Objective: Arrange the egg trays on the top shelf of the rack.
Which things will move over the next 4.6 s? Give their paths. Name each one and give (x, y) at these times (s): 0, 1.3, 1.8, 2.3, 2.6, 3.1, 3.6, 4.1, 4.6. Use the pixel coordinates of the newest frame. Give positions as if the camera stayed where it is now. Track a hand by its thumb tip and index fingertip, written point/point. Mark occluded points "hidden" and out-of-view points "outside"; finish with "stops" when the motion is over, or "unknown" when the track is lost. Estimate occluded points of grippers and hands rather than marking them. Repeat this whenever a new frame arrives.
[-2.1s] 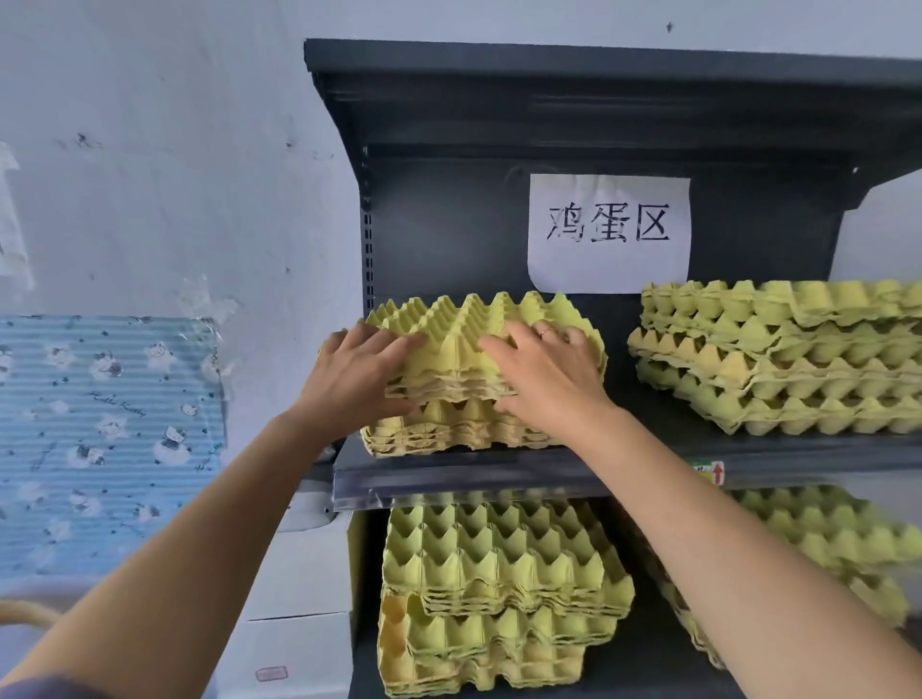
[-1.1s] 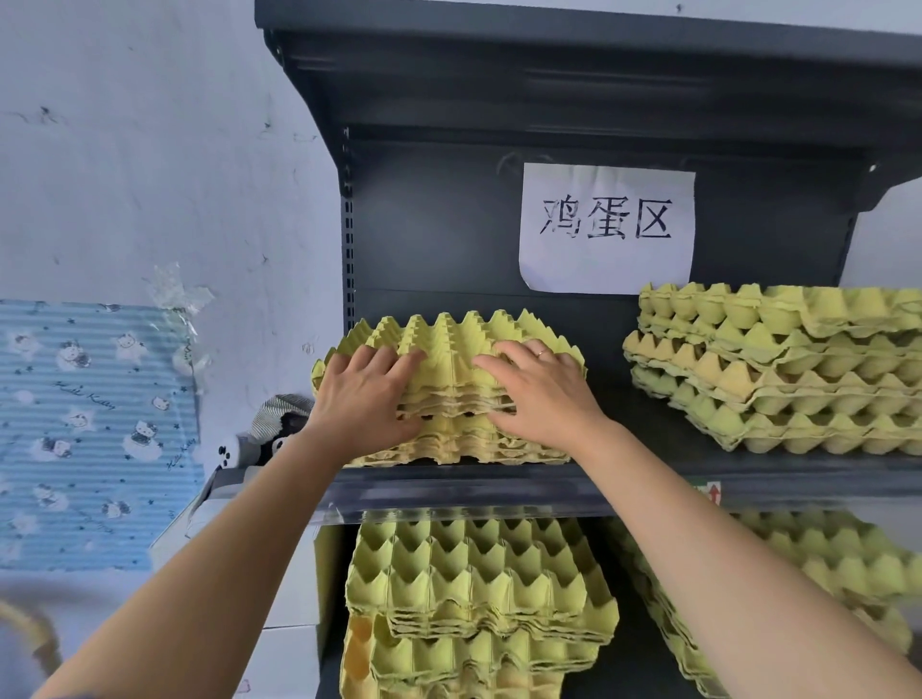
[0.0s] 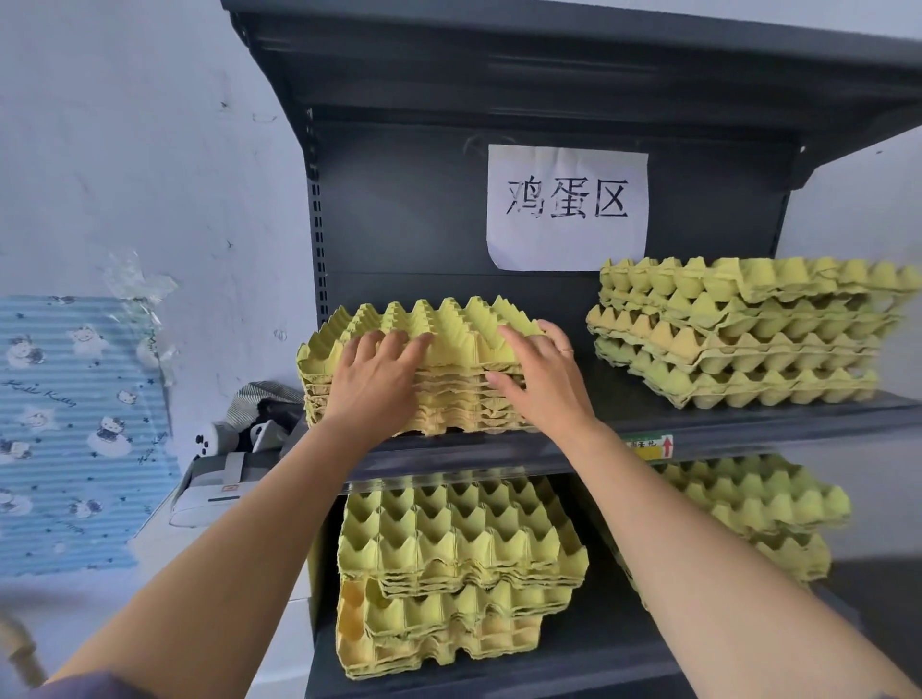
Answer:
stack of yellow egg trays: (432, 360) (589, 353) stops
stack of yellow egg trays: (746, 329) (833, 315) (816, 313) (876, 292) (847, 310) (859, 307) (862, 300) (837, 318) (826, 317)
left hand: (406, 381)/(424, 328) (787, 287)/(776, 252) (757, 296)/(752, 259) (883, 267)/(872, 233) (898, 236)/(902, 222) (722, 290)/(728, 243) (776, 266)/(777, 241) (771, 296)/(762, 283) (743, 319)/(754, 276)
right hand: (488, 369)/(505, 324) (828, 295)/(814, 250) (807, 296)/(791, 271) (870, 270)/(856, 237) (898, 281)/(867, 257) (811, 287)/(820, 276) (892, 278)/(858, 244) (859, 294)/(823, 284) (818, 321)/(828, 291)

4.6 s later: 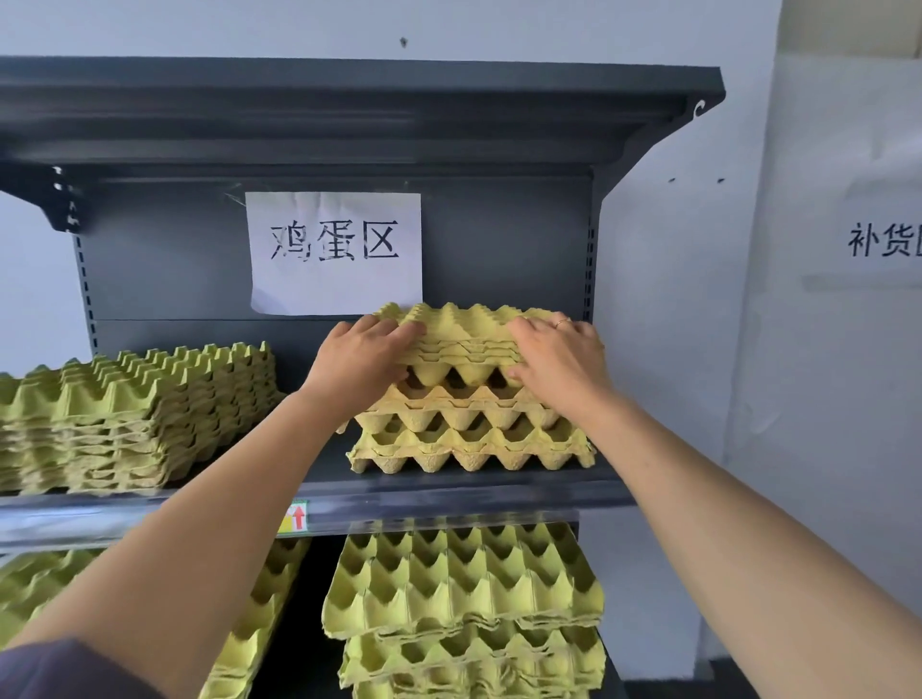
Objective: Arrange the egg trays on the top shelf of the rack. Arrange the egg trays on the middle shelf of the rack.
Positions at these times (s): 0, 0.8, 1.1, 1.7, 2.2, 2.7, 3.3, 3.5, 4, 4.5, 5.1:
stack of yellow egg trays: (464, 368) (448, 367) (443, 382) (459, 372) (467, 388) (478, 397) (480, 397) (476, 397) (483, 401) stops
stack of yellow egg trays: (464, 605) (464, 605) (464, 605) (464, 605) (464, 605) (464, 605) (464, 605) (464, 605) (460, 598) (468, 586) (476, 591)
left hand: (405, 368)/(418, 320) (375, 365)/(379, 326) (385, 379)/(391, 333) (381, 416)/(381, 341) (386, 443)/(387, 382) (401, 453)/(406, 393) (415, 433)/(405, 388) (393, 439)/(385, 404) (409, 654)/(424, 602) (394, 608)/(405, 572) (437, 623)/(437, 577)
right hand: (505, 370)/(516, 335) (481, 365)/(493, 336) (476, 379)/(478, 341) (476, 396)/(476, 341) (462, 427)/(471, 378) (492, 445)/(490, 384) (501, 408)/(500, 373) (497, 426)/(496, 395) (498, 629)/(487, 577) (513, 581)/(490, 544) (517, 604)/(513, 553)

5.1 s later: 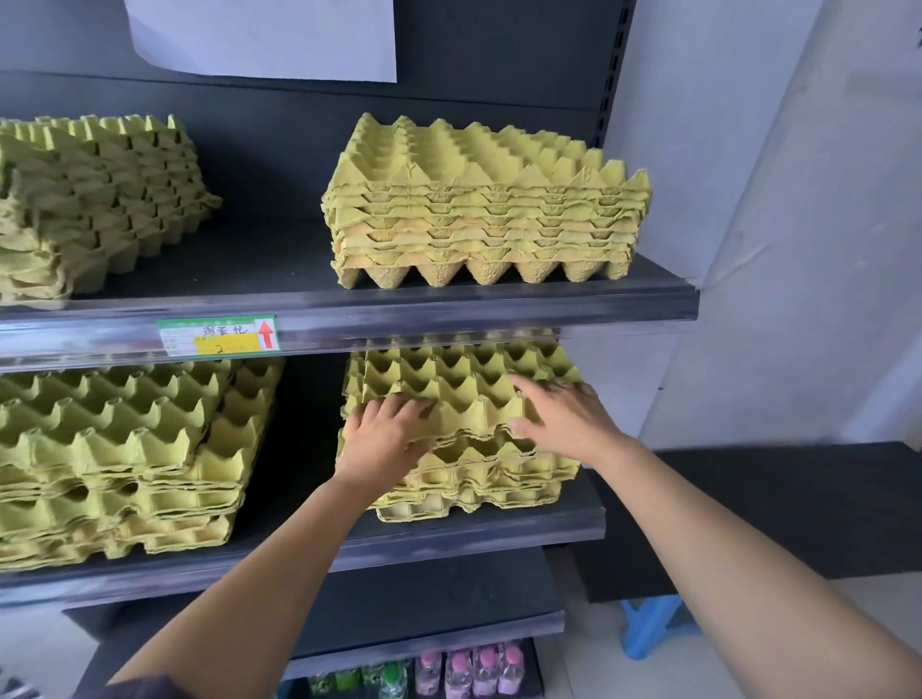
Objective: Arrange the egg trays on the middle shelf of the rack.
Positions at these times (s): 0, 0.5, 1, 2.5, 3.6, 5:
stack of yellow egg trays: (464, 408) (466, 407) (447, 412) (445, 410) (470, 408) (469, 407)
left hand: (431, 435)/(428, 395) (380, 413)/(378, 417) (343, 429)/(352, 431) (347, 416)/(350, 418) (400, 464)/(412, 459) (417, 456)/(419, 409)
right hand: (511, 416)/(508, 372) (572, 394)/(573, 396) (553, 408)/(554, 399) (547, 393)/(558, 392) (434, 438)/(472, 457) (517, 459)/(500, 402)

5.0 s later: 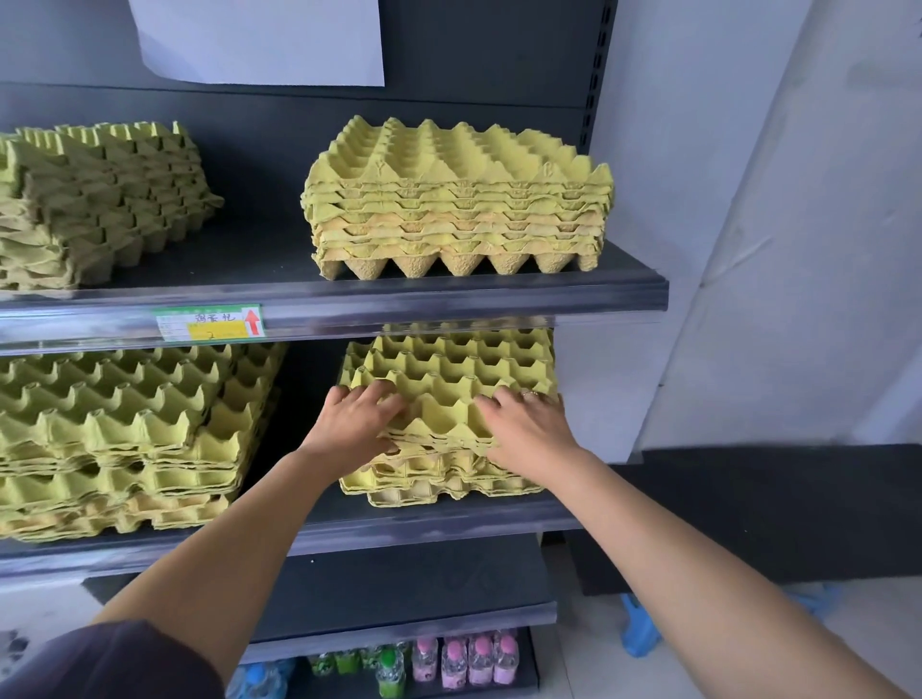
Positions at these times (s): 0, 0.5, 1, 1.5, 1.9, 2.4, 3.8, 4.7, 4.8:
stack of yellow egg trays: (454, 396) (440, 395) (434, 395) (422, 405) (421, 405) (427, 400) (461, 395) stops
left hand: (400, 441)/(403, 396) (407, 430)/(407, 395) (410, 426)/(412, 400) (394, 470)/(388, 426) (355, 473)/(382, 436) (354, 471)/(385, 438) (387, 411)/(380, 413) (394, 391)/(377, 406) (379, 393)/(355, 403)
right hand: (495, 444)/(479, 390) (483, 423)/(467, 374) (481, 421)/(469, 374) (451, 457)/(449, 403) (485, 460)/(453, 410) (488, 454)/(464, 398) (548, 406)/(575, 396) (479, 413)/(497, 402) (492, 423)/(500, 407)

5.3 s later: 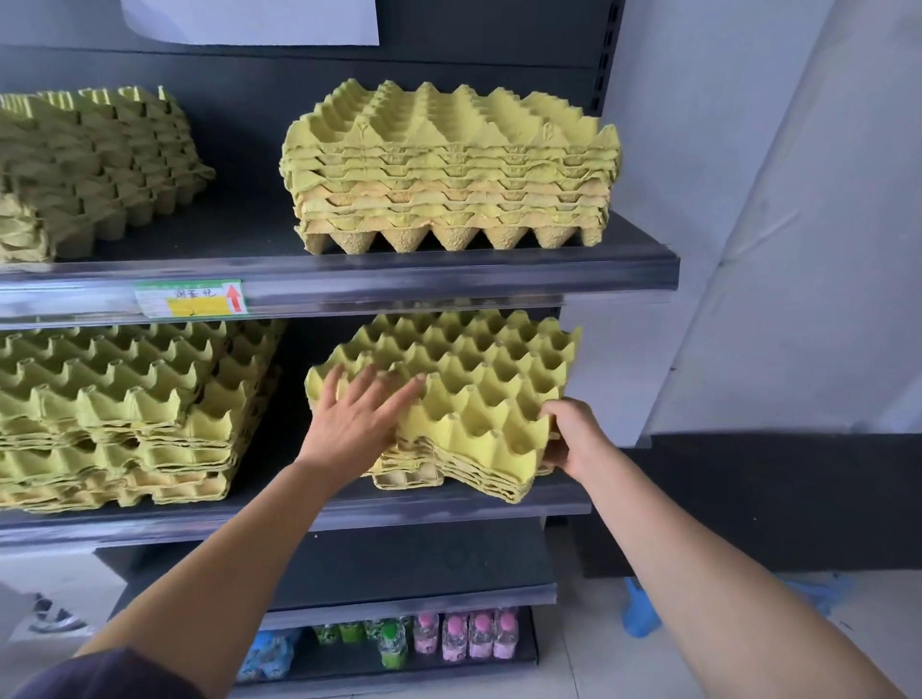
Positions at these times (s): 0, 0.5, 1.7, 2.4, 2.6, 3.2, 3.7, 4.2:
stack of yellow egg trays: (454, 396) (467, 384) (471, 383) (462, 386) (462, 384) (462, 388) (460, 386) (430, 379)
left hand: (388, 445)/(416, 372) (448, 425)/(459, 379) (444, 429)/(462, 380) (423, 451)/(441, 394) (440, 437)/(446, 381) (387, 406)/(382, 417) (381, 403)/(380, 416) (339, 392)/(341, 391)
right hand: (539, 421)/(531, 410) (546, 367)/(553, 378) (576, 392)/(575, 371) (564, 399)/(560, 384) (564, 400)/(554, 396) (558, 399)/(552, 410) (555, 394)/(547, 396) (525, 397)/(514, 389)

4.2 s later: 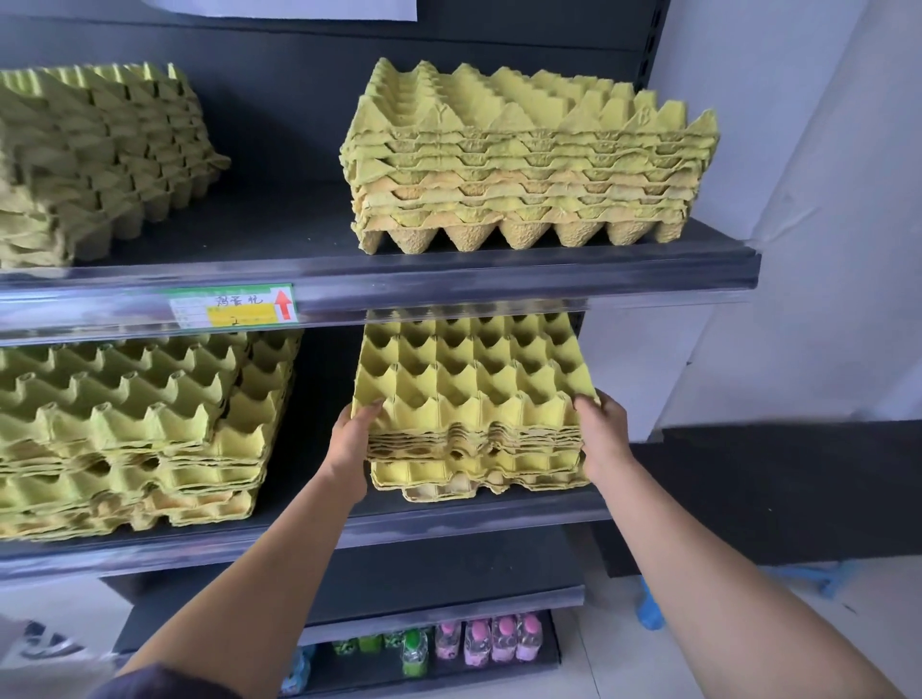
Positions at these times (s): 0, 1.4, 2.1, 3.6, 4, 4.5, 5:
stack of yellow egg trays: (473, 385) (491, 396) (528, 411) (497, 401) stops
left hand: (377, 401)/(375, 398) (406, 435)/(406, 436) (457, 463)/(454, 468) (420, 401)/(430, 389) (428, 415)/(427, 399) (414, 421)/(433, 433) (407, 422)/(413, 428)
right hand: (574, 401)/(562, 393) (588, 411)/(584, 424) (523, 451)/(534, 477) (591, 396)/(616, 426) (600, 400)/(616, 422) (606, 427)/(600, 439) (605, 448)/(614, 456)

